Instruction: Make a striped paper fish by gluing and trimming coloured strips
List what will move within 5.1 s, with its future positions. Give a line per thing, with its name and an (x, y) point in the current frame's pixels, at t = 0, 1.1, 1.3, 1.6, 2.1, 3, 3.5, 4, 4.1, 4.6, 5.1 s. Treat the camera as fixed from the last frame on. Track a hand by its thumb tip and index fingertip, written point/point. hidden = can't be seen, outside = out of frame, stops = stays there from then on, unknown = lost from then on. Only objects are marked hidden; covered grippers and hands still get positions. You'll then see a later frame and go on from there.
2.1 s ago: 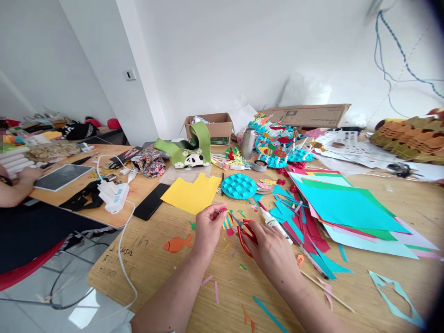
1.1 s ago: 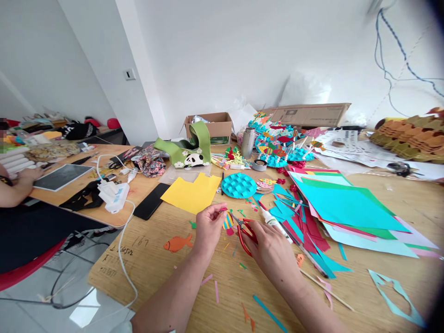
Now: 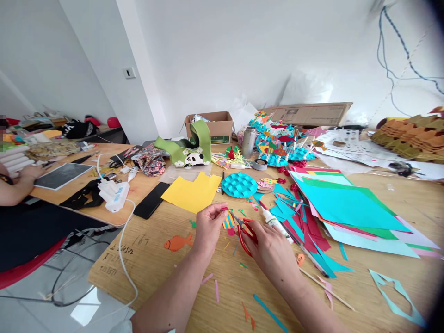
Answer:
striped paper fish: (229, 220) (229, 220) (229, 220) (229, 220) (228, 220) (238, 232) (239, 229) (240, 225) (239, 224) (240, 231) (240, 230)
red-handled scissors: (244, 231) (244, 230) (244, 230) (245, 230) (248, 229) (253, 231) (257, 228) (258, 227) (258, 226) (253, 229) (254, 229)
left hand: (230, 212)/(227, 204) (230, 212)/(228, 204) (229, 212)/(228, 204) (229, 212)/(229, 204) (231, 211)/(227, 202) (244, 221)/(241, 223) (240, 213)/(240, 223) (231, 205)/(239, 220) (232, 205)/(239, 220) (245, 224)/(241, 225) (239, 221)/(238, 222)

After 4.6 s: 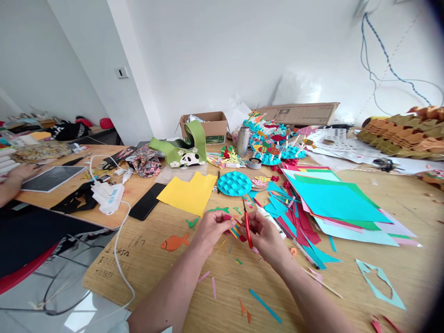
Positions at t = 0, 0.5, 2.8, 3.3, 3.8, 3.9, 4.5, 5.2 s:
striped paper fish: (235, 228) (235, 227) (224, 206) (227, 208) (233, 214) (233, 214) (235, 218) (224, 241)
red-handled scissors: (247, 226) (248, 225) (302, 296) stops
left hand: (240, 221)/(236, 222) (234, 218)/(233, 219) (219, 206)/(217, 205) (222, 207)/(220, 207) (228, 213)/(227, 214) (229, 214)/(227, 214) (232, 218)/(230, 213) (211, 236)/(214, 239)

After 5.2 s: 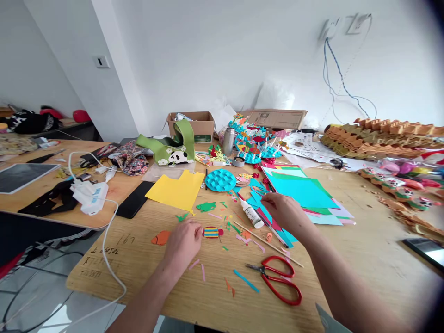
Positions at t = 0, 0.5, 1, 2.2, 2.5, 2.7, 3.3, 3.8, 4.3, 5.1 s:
red and translucent white pen: (243, 200) (243, 196) (264, 185) (228, 221) (228, 222) stops
left hand: (200, 228)/(203, 231) (201, 243)/(208, 242) (209, 250)/(214, 240) (202, 244)/(208, 243) stops
right hand: (264, 201)/(261, 205) (240, 196)/(241, 191) (260, 173)/(256, 172) (211, 222)/(217, 228) (211, 223)/(216, 229) stops

